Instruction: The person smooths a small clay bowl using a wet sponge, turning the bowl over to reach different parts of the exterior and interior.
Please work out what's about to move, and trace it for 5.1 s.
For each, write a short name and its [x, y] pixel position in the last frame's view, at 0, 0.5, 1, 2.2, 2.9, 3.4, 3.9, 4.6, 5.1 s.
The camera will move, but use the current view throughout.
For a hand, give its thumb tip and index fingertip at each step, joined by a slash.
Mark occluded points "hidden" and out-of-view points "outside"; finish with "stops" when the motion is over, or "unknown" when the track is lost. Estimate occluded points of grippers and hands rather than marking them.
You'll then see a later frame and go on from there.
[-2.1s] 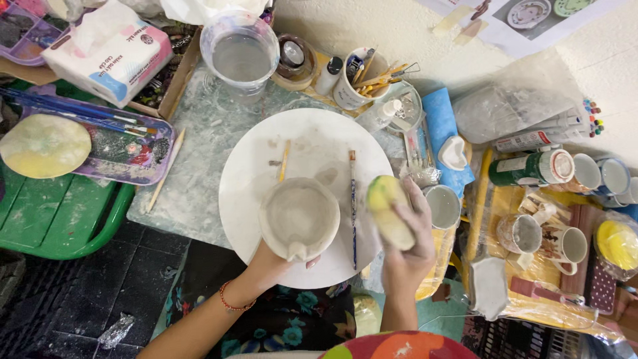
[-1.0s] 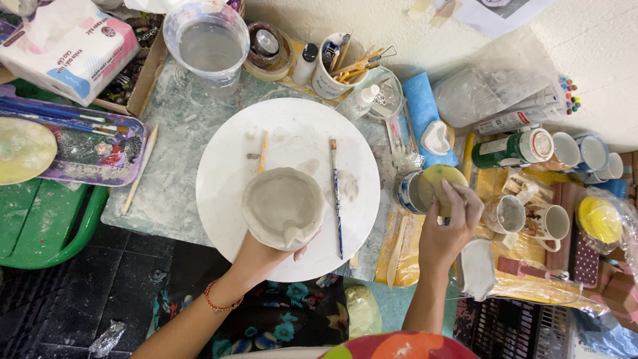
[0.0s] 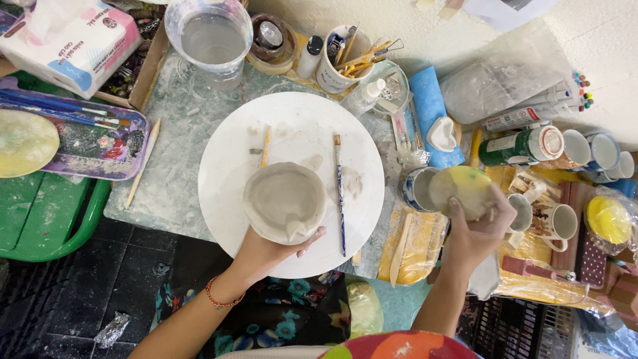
small grey clay bowl: [285, 203] [280, 204] [256, 194] [257, 203] [262, 210] [253, 209] [261, 215] [258, 257] [247, 231]
round yellow-green sponge: [462, 192] [401, 225] [265, 270] [267, 268] [306, 246] [300, 285] [306, 250] [339, 224] [263, 315]
left hand: [321, 237]/[313, 219] [227, 207]/[292, 196] [213, 188]/[267, 173] [212, 192]/[272, 181] [212, 194]/[269, 182] [203, 194]/[271, 185] [212, 201]/[265, 185] [211, 205]/[262, 194] [210, 198]/[264, 188]
right hand: [453, 202]/[491, 187] [393, 237]/[418, 220] [257, 277]/[252, 253] [269, 264]/[264, 248] [302, 259]/[316, 218] [285, 281]/[291, 252] [300, 269]/[296, 213] [342, 238]/[342, 193] [277, 321]/[274, 283]

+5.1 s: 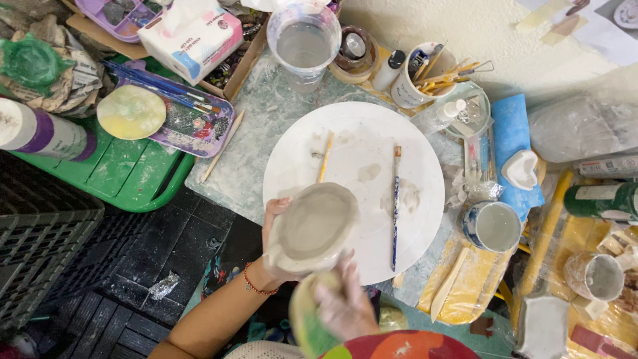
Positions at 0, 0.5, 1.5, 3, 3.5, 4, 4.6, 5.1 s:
small grey clay bowl: [312, 229] [308, 260] [321, 252] [351, 240] [370, 247] [380, 242] [390, 253] [377, 275]
round yellow-green sponge: [316, 313] [384, 259] [405, 313] [479, 294] [463, 256] [446, 212] [416, 187] [389, 220]
left hand: [286, 193]/[334, 192] [301, 215]/[350, 213] [311, 212]/[357, 209] [335, 321]/[361, 225] [382, 287]/[372, 211] [377, 273]/[367, 212] [348, 222]/[367, 226] [374, 265]/[381, 233]
right hand: [328, 323]/[331, 285] [392, 292]/[383, 236] [381, 293]/[403, 266] [481, 256]/[492, 221] [472, 277]/[457, 228] [466, 242]/[441, 193] [449, 195]/[435, 171] [414, 235]/[393, 206]

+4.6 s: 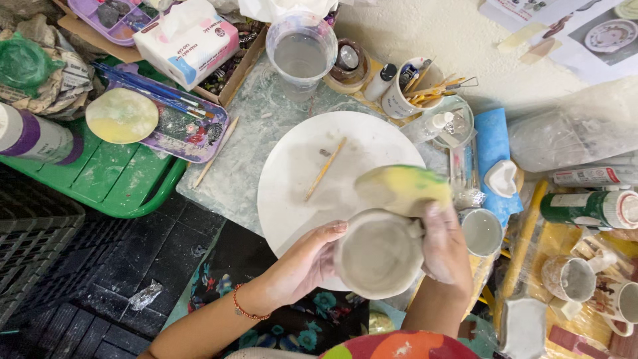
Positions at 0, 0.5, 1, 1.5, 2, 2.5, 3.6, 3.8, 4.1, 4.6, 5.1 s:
small grey clay bowl: [380, 254] [369, 275] [356, 268] [342, 227] [336, 233] [335, 225] [345, 272] stops
round yellow-green sponge: [404, 190] [380, 221] [478, 250] [349, 292] [419, 295] [354, 285] [441, 293] [395, 302] [392, 312] [414, 317] [421, 293]
left hand: [341, 224]/[357, 229] [365, 265]/[371, 235] [356, 256]/[376, 236] [338, 219]/[358, 217] [330, 213]/[354, 209] [325, 214]/[350, 208] [343, 278]/[348, 253] [348, 284]/[350, 258] [346, 289]/[353, 259] [338, 287]/[344, 259] [351, 290]/[357, 268]
right hand: [435, 198]/[421, 176] [404, 235]/[384, 207] [490, 294]/[497, 220] [334, 295]/[344, 290] [380, 298]/[406, 285] [342, 314]/[350, 289] [425, 316]/[465, 295] [396, 325]/[414, 313] [384, 328]/[394, 314] [444, 345]/[439, 321] [417, 314]/[407, 274]

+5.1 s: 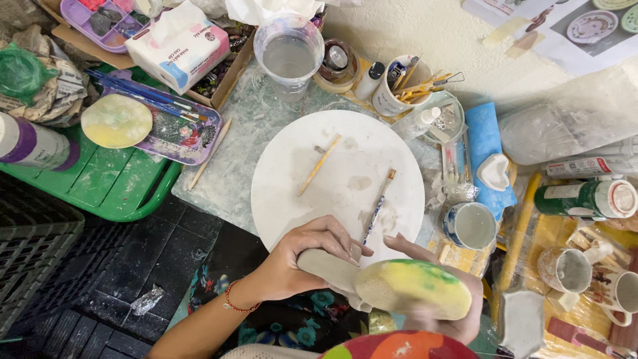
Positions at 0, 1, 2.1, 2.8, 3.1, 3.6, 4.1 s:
small grey clay bowl: [333, 273] [338, 274] [344, 239] [308, 212] [306, 208] [291, 205] [291, 203]
round yellow-green sponge: [413, 289] [411, 261] [426, 258] [397, 227] [382, 217] [349, 247] [352, 275]
left hand: [343, 288]/[349, 266] [342, 287]/[351, 264] [340, 228]/[347, 204] [299, 198]/[322, 182] [295, 190]/[318, 177] [279, 183]/[312, 175] [276, 182]/[308, 171]
right hand: [408, 310]/[398, 270] [392, 265]/[433, 243] [413, 265]/[445, 246] [386, 235]/[399, 211] [371, 224]/[380, 196] [341, 259]/[343, 229] [351, 306]/[341, 264]

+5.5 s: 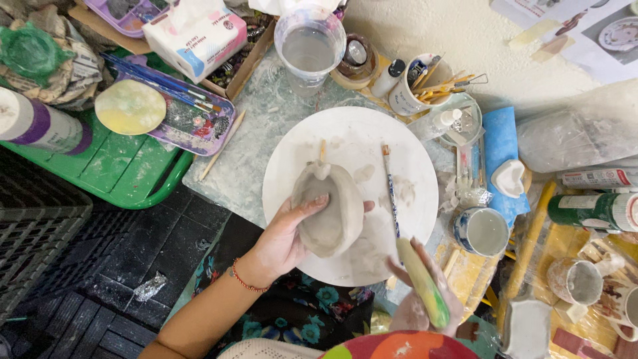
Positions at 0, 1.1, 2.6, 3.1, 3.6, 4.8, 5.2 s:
small grey clay bowl: [328, 209] [339, 222] [323, 225] [333, 253] [346, 277] [351, 295] [362, 295]
round yellow-green sponge: [423, 282] [375, 273] [392, 290] [396, 295] [413, 281] [385, 304] [429, 277]
left hand: [323, 194]/[345, 177] [332, 209]/[364, 196] [317, 212]/[340, 199] [332, 259]/[330, 225] [349, 288]/[345, 259] [357, 292]/[384, 277] [354, 288]/[373, 280]
right hand: [428, 303]/[433, 265] [375, 293]/[374, 275] [392, 303]/[428, 278] [412, 306]/[438, 280] [419, 305]/[444, 272] [392, 328]/[388, 311] [422, 281]/[431, 267]

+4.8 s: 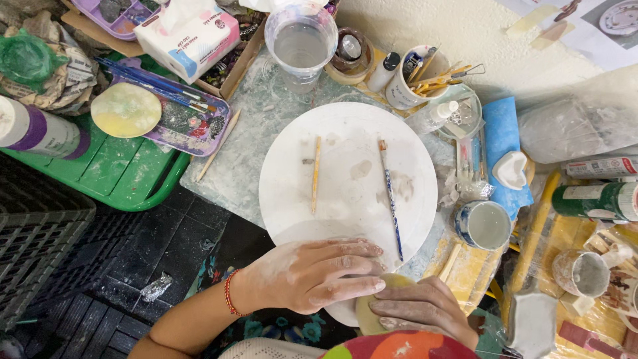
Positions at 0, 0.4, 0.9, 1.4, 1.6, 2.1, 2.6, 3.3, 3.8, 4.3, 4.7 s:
small grey clay bowl: [346, 297] [357, 297] [353, 298] [355, 277] [352, 271] [349, 267] [349, 260] [359, 293] [359, 282] [359, 261] [358, 263]
round yellow-green sponge: [385, 304] [429, 277] [408, 296] [381, 310] [417, 301] [399, 298] [368, 301] [420, 303] [417, 293] [383, 306] [411, 290]
left hand: [353, 293]/[379, 278] [348, 290]/[367, 282] [349, 292]/[372, 283] [349, 278]/[381, 257] [342, 263]/[373, 244] [337, 260]/[373, 238] [350, 263]/[377, 240] [357, 303]/[344, 250] [354, 277]/[369, 264] [345, 262]/[368, 247] [349, 263]/[370, 248]
right hand: [392, 329]/[387, 312] [422, 280]/[430, 266] [408, 295]/[410, 289] [385, 323]/[384, 305] [423, 306]/[422, 287] [387, 309]/[392, 295] [345, 316]/[355, 306] [405, 314]/[413, 307] [404, 306]/[417, 293] [379, 304]/[389, 283] [389, 300]/[408, 283]

